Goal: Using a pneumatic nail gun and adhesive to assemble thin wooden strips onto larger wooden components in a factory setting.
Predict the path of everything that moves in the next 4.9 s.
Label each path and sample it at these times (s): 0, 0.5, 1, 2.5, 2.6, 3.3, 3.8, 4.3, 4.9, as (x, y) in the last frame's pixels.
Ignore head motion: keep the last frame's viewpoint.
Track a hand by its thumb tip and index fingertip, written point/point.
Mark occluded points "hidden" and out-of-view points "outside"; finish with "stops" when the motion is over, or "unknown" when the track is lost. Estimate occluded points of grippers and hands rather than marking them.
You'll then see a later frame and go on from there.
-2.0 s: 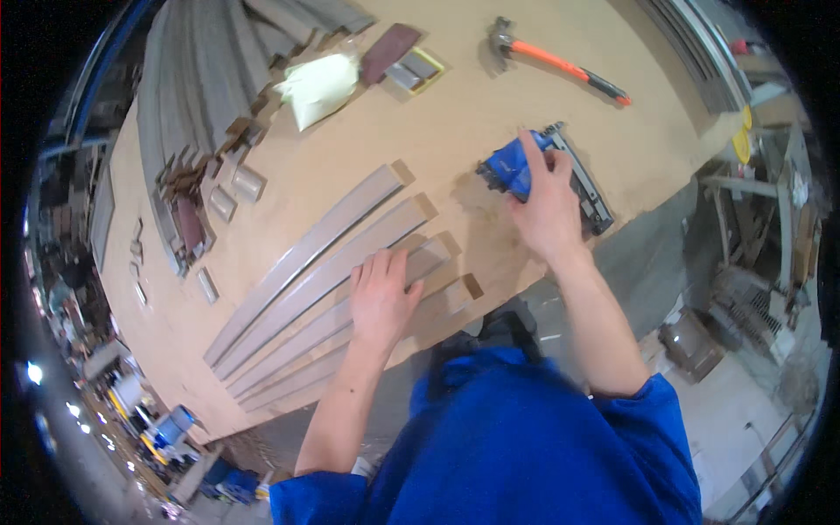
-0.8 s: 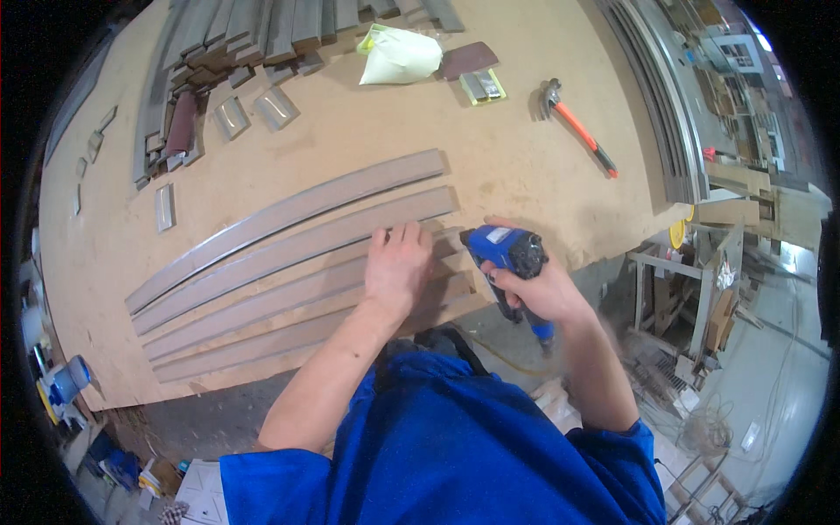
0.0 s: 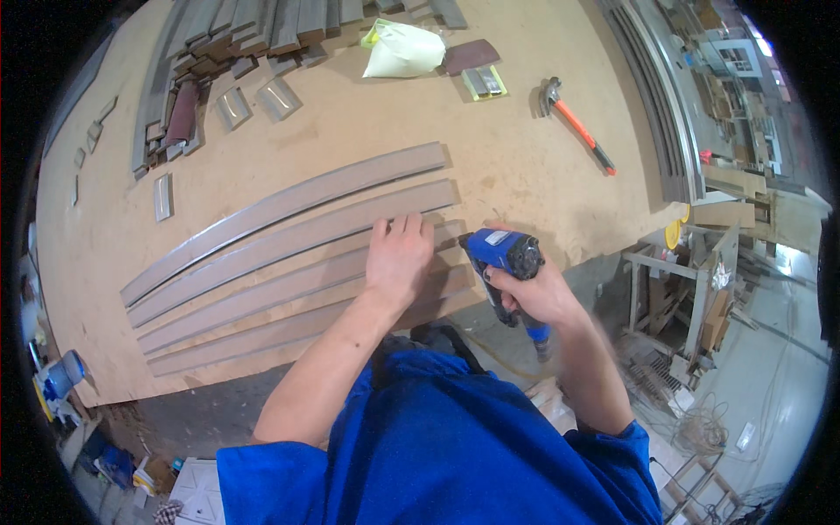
blue pneumatic nail gun: (505, 262) (479, 264) (469, 259) (545, 207) stops
long gray-brown wooden strip: (297, 282) (298, 284) (296, 284) (273, 301) (285, 296) stops
left hand: (421, 259)/(421, 237) (416, 265)/(414, 233) (420, 265)/(414, 237) (409, 271)/(402, 237) (408, 262)/(398, 229) (389, 233)/(390, 197) (385, 234)/(387, 198) (387, 235)/(389, 197) (405, 225)/(409, 189)
right hand: (490, 278)/(486, 232) (460, 278)/(454, 231) (449, 275)/(445, 230) (452, 263)/(453, 226) (468, 258)/(470, 221) (440, 220)/(436, 191) (441, 237)/(439, 204) (440, 237)/(440, 203) (451, 221)/(451, 195)

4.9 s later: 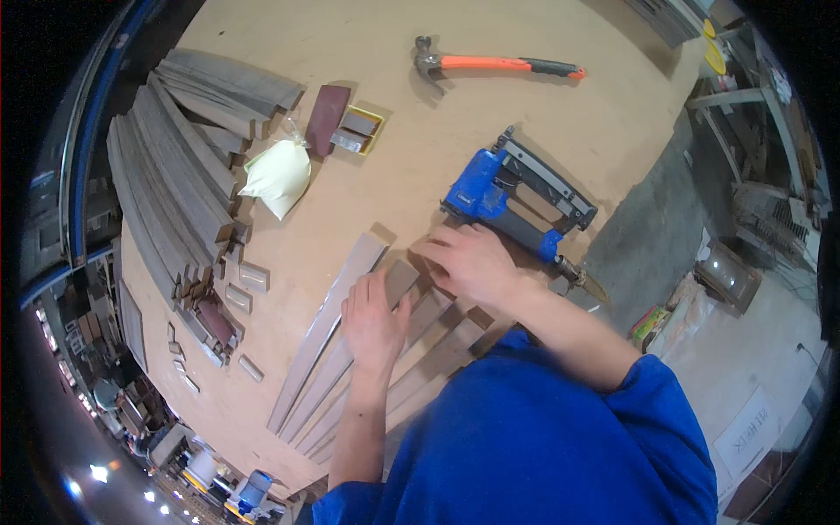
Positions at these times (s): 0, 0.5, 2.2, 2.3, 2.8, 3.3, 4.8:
blue pneumatic nail gun: (513, 199) (513, 199) (452, 260) (460, 266) (461, 268) (427, 295) (428, 306)
left hand: (405, 297)/(384, 272) (403, 298)/(385, 271) (414, 280)/(409, 267) (413, 280)/(406, 266) (411, 277)/(406, 266) (414, 301)/(389, 283) (413, 303)/(389, 282)
right hand: (438, 271)/(420, 250) (431, 273)/(407, 254) (433, 300)/(413, 251) (443, 307)/(422, 258) (447, 305)/(420, 256) (415, 334)/(392, 284) (418, 339)/(392, 290)

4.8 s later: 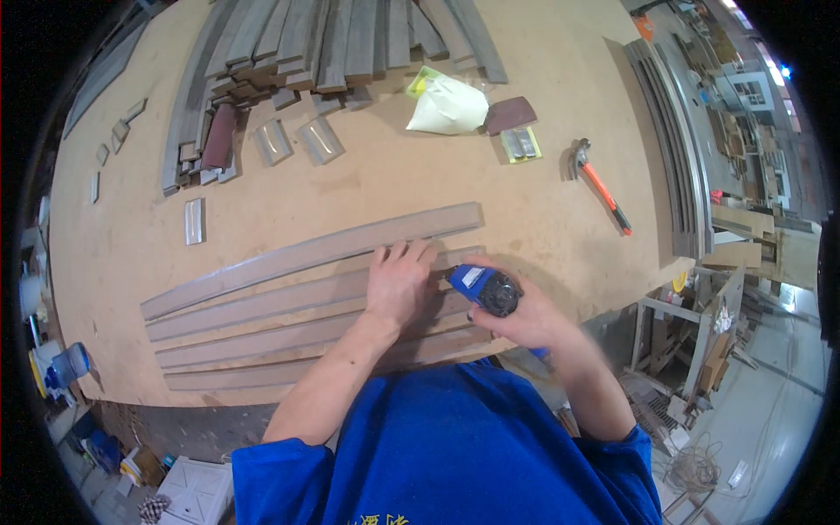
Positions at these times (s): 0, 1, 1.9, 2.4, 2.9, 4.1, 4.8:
blue pneumatic nail gun: (488, 293) (565, 243) (565, 243) (565, 243) (565, 243) (580, 216) (552, 210)
long gray-brown wooden strip: (299, 256) (299, 256) (283, 254) (285, 254) (290, 254) (276, 249) (300, 247)
long gray-brown wooden strip: (308, 294) (310, 311) (302, 308) stops
left hand: (431, 286)/(432, 255) (422, 300)/(424, 271) (418, 231)/(420, 194) (421, 228)/(418, 199) (421, 228)/(419, 194) (447, 221)/(443, 188) (435, 224)/(437, 194)
right hand: (472, 313)/(467, 262) (494, 281)/(497, 243) (462, 223)/(463, 194) (459, 245)/(470, 215) (535, 254)/(557, 221) (563, 231)/(573, 195) (537, 222)/(530, 181)

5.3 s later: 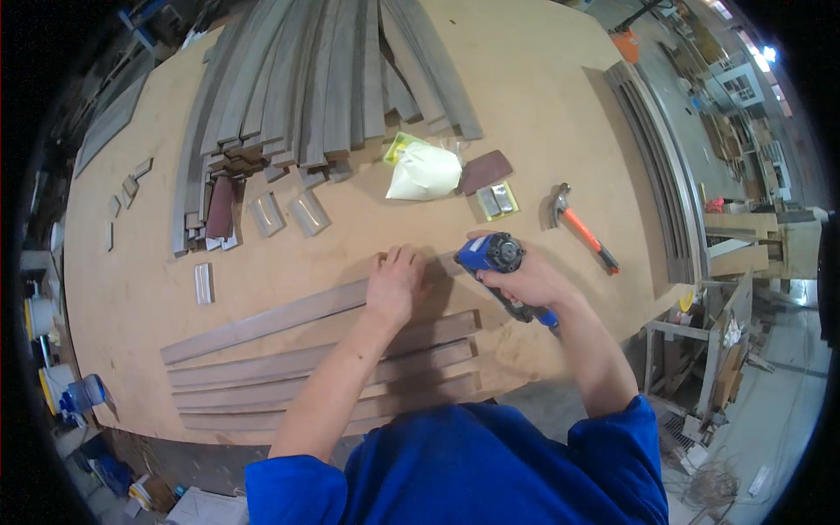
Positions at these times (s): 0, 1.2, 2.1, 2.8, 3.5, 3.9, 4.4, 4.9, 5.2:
blue pneumatic nail gun: (496, 264) (501, 276) (470, 273) (469, 280) (522, 264) (554, 273) stops
long gray-brown wooden strip: (308, 308) (307, 306) (294, 311) (293, 311) (304, 310) (314, 326) (311, 336) (307, 331) (263, 332)
long gray-brown wooden strip: (324, 416) (324, 416) (324, 416) (324, 416) (324, 416) (324, 416) (324, 416) (324, 416) (303, 409)
left hand: (425, 289)/(420, 263) (425, 288)/(422, 258) (421, 290)/(412, 261) (425, 288)/(419, 258) (379, 302)/(372, 268) (359, 319)/(363, 303) (348, 330)/(349, 315) (333, 344)/(316, 325) (325, 416)/(297, 417)
right hand: (485, 281)/(472, 244) (486, 292)/(479, 255) (453, 291)/(447, 249) (452, 298)/(446, 259) (515, 282)/(531, 237) (469, 305)/(469, 266) (451, 299)/(448, 282) (453, 297)/(458, 277) (346, 341)/(330, 303)

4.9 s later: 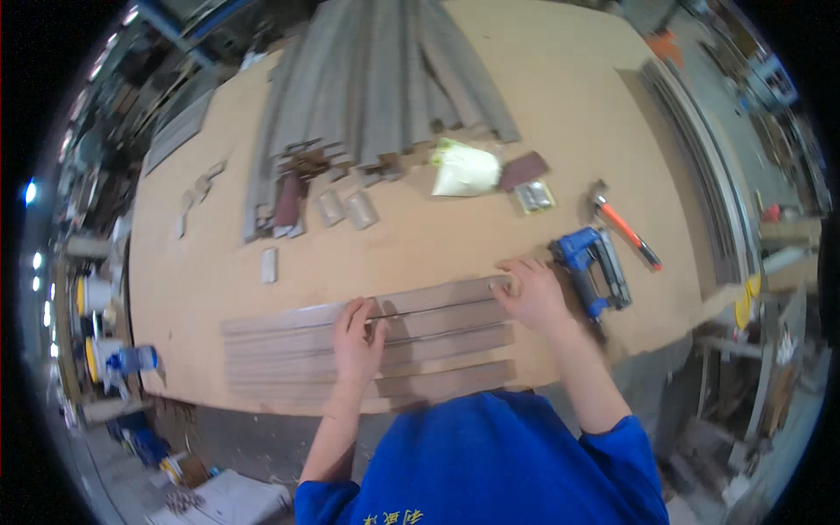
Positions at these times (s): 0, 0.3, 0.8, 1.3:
long gray-brown wooden strip: (360, 308) (321, 309) (336, 348) (330, 353)
long gray-brown wooden strip: (365, 333) (365, 333) (343, 361) (329, 359)
long gray-brown wooden strip: (369, 357) (369, 357) (341, 382) (316, 388)
long gray-brown wooden strip: (371, 390) (349, 387) (347, 396) (307, 412)
left hand: (383, 325)/(370, 306) (367, 394)/(341, 392) (398, 399)/(407, 386) (394, 441)/(386, 415)
right hand: (495, 288)/(502, 270) (396, 323)/(384, 288) (411, 388)/(416, 351) (413, 449)/(422, 414)

